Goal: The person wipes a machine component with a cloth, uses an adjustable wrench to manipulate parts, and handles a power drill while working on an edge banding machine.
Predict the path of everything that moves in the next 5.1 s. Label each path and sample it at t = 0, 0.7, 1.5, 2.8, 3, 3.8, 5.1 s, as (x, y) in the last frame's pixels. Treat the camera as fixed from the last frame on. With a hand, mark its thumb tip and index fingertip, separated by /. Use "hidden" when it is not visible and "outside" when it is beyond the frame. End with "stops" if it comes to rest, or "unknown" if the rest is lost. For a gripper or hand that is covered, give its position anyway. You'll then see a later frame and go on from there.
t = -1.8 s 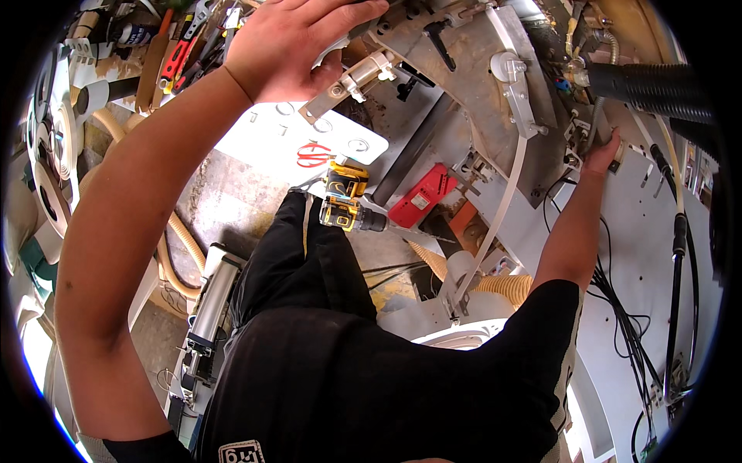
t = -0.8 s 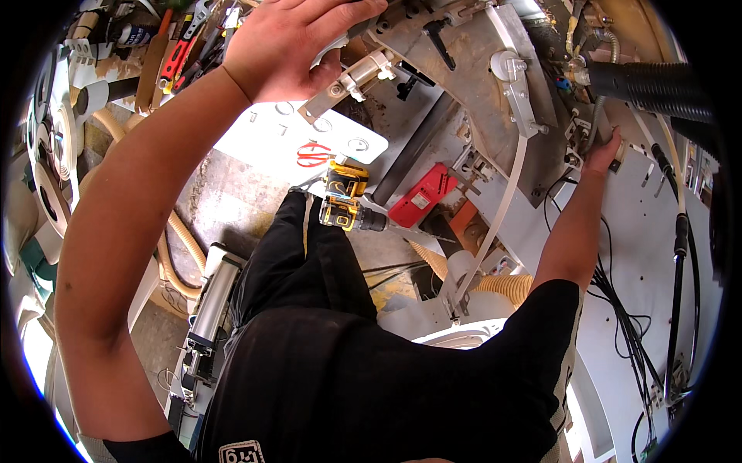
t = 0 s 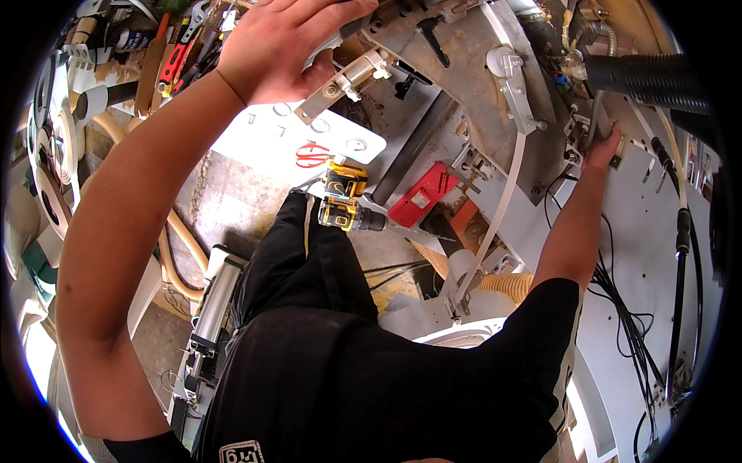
left hand: (321, 57)/(369, 2) (319, 58)/(369, 1) (321, 57)/(369, 2) (319, 56)/(368, 2) (321, 56)/(370, 2) (353, 48)/outside (355, 28)/outside

